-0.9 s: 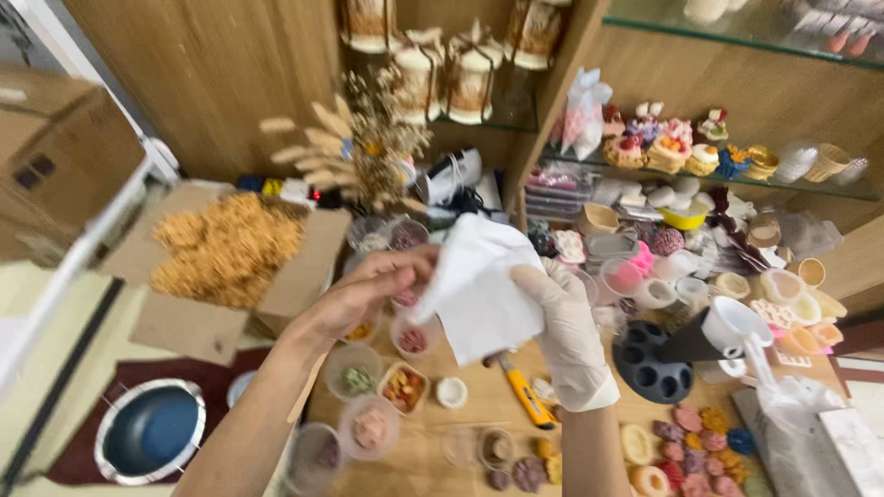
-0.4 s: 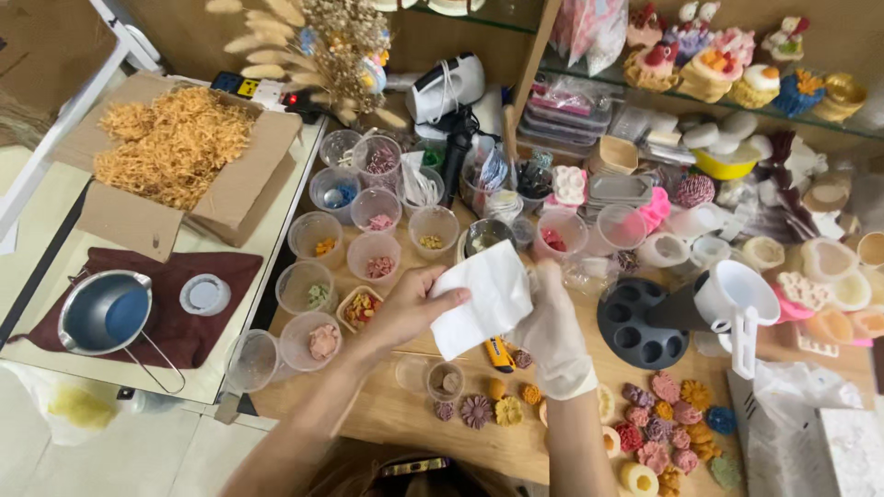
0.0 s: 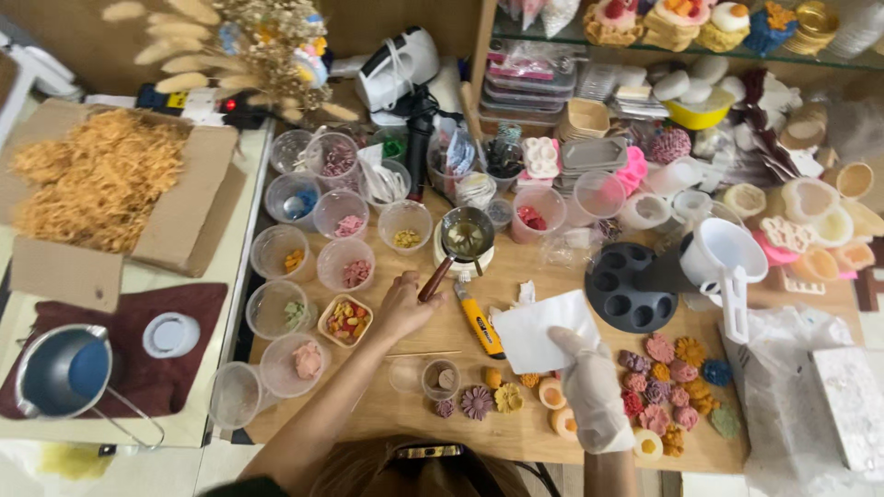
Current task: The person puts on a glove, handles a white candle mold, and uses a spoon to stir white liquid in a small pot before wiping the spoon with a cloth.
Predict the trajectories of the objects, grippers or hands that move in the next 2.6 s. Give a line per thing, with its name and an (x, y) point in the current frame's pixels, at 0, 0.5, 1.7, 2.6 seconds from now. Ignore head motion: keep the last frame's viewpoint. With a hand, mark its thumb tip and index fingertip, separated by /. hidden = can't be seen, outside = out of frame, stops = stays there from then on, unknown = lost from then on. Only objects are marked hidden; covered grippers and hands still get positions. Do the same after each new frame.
white paper tissue: (544, 331) (542, 310) (440, 316) (472, 246)
small metal pot with wooden handle: (466, 235) (454, 229) (403, 273) (374, 263)
left hand: (446, 291)/(416, 271) (434, 272)/(433, 278) (366, 330)/(368, 330) (346, 319)/(343, 322)
right hand: (558, 333)/(558, 315) (563, 318)/(556, 301) (461, 309)/(453, 303) (476, 245)/(480, 243)

